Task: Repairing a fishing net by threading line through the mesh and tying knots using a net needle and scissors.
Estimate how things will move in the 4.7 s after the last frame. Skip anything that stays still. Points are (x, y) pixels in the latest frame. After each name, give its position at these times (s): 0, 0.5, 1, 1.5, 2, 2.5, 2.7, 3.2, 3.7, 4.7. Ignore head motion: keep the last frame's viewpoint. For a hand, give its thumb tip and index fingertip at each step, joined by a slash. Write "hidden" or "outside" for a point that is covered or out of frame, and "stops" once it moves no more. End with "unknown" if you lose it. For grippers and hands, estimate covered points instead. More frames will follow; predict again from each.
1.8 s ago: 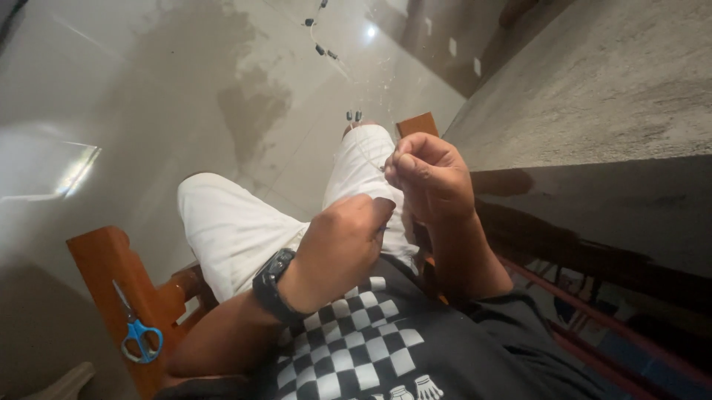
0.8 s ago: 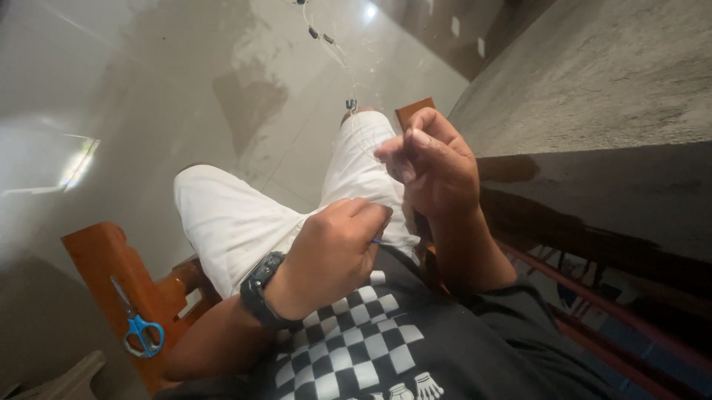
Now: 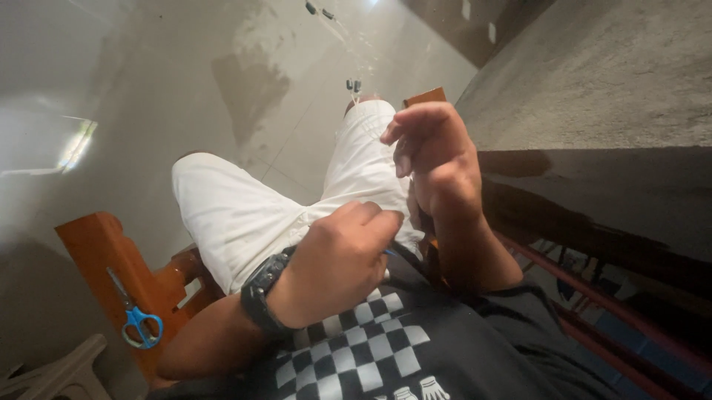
blue net needle: (387, 252) (386, 244) (366, 236) (402, 248) (202, 177) (149, 194) (155, 206) (274, 241) (256, 247) (442, 141)
fishing net with weighted line: (363, 83) (368, 86) (373, 82) (361, 87) (368, 80) (374, 88) (385, 84) (421, 82) (435, 89) (457, 89)
left hand: (392, 230)/(389, 238) (378, 218)/(382, 232) (366, 213)/(372, 222) (396, 223)/(396, 234) (129, 167)/(175, 124) (40, 175)/(123, 126) (55, 184)/(152, 158) (271, 228)/(282, 223) (278, 241)/(288, 213) (419, 131)/(447, 121)
right hand: (446, 161)/(403, 118) (461, 123)/(454, 129) (442, 117)/(442, 122) (409, 137)/(397, 132) (447, 114)/(446, 125) (469, 118)/(464, 134) (455, 130)/(456, 145) (515, 120)/(511, 130) (489, 149)/(477, 159) (516, 139)/(505, 149)

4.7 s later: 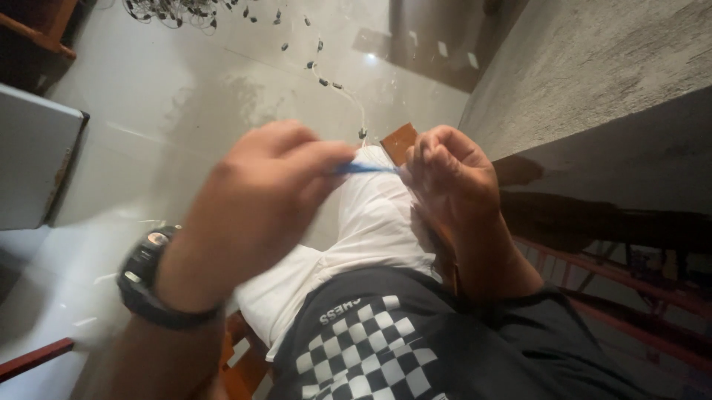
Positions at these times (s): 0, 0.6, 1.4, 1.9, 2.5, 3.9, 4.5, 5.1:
blue net needle: (350, 169) (310, 140) (384, 143) (393, 146) (360, 236) (378, 201) (320, 314) (353, 313)
fishing net with weighted line: (372, 128) (364, 119) (363, 117) (361, 113) (346, 137) (331, 134) (331, 130) (320, 139)
left hand: (330, 166)/(350, 154) (298, 169)/(322, 157) (356, 148)/(372, 140) (376, 153)/(385, 142) (366, 213)/(373, 198) (380, 198)/(372, 165) (332, 306)/(327, 293) (383, 280)/(399, 278)
right hand: (432, 152)/(428, 161) (438, 134)/(430, 145) (437, 146)/(428, 158) (424, 156)/(419, 166) (396, 174)/(393, 176) (406, 165)/(404, 174) (392, 160)/(388, 165) (380, 174)/(375, 179)

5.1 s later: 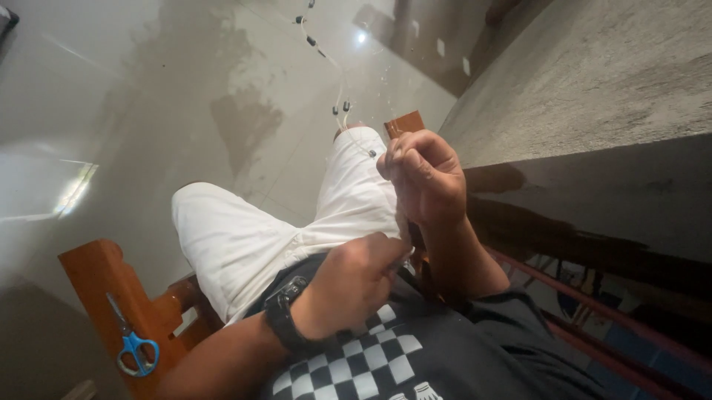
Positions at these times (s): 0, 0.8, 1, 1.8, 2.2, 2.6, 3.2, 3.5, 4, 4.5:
blue net needle: (372, 294) (380, 296) (379, 293) (371, 355) (269, 257) (199, 190) hidden hidden hidden hidden
blue-handled scissors: (131, 340) (131, 340) (131, 340) (131, 340) (131, 340) (136, 316) (140, 300) (353, 214) (399, 183) (388, 173)
fishing net with weighted line: (354, 104) (360, 106) (358, 108) (377, 93) (384, 93) (375, 88) (363, 82) (378, 86) (399, 88) (390, 85)
left hand: (383, 264)/(400, 264) (388, 295)/(406, 289) (387, 292)/(401, 286) outside/(339, 375) (396, 363)/(398, 362) (221, 182)/(205, 151) (150, 309)/(141, 288) (345, 234)/(351, 206) (390, 203)/(398, 171) (380, 195)/(387, 170)
right hand: (409, 155)/(403, 159) (414, 151)/(401, 159) (413, 153)/(405, 162) (439, 123)/(433, 136) (451, 128)/(440, 137) (453, 125)/(445, 131) (429, 143)/(422, 155) (441, 145)/(432, 154) (461, 143)/(450, 152) (455, 132)/(443, 142)

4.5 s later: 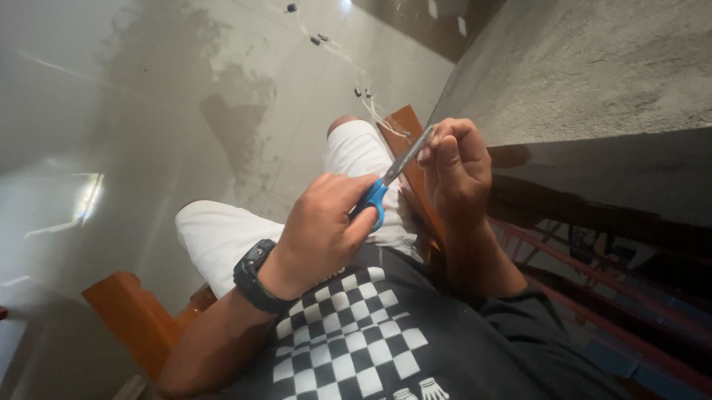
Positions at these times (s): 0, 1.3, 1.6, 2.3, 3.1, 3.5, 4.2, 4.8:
blue net needle: hidden hidden hidden (292, 342) (296, 287) (314, 284) (294, 266) (223, 266)
blue-handled scissors: (382, 184) (157, 350) (147, 358) stops
fishing net with weighted line: (374, 90) (249, 97) (232, 117) (300, 114) (323, 130) (339, 133) (341, 131) (338, 140)
left hand: (376, 210)/(381, 181) (172, 360)/(155, 360) outside (283, 347)/(307, 329) (307, 292)/(306, 263) (319, 288)/(325, 273) (298, 274)/(307, 254) (222, 262)/(242, 245)
right hand: (449, 135)/(438, 145) (243, 137)/(259, 121) (248, 135)/(253, 134) (422, 152)/(396, 152) (404, 168)/(407, 165) (404, 166)/(406, 163) (417, 163)/(409, 159) (407, 165)/(403, 175)

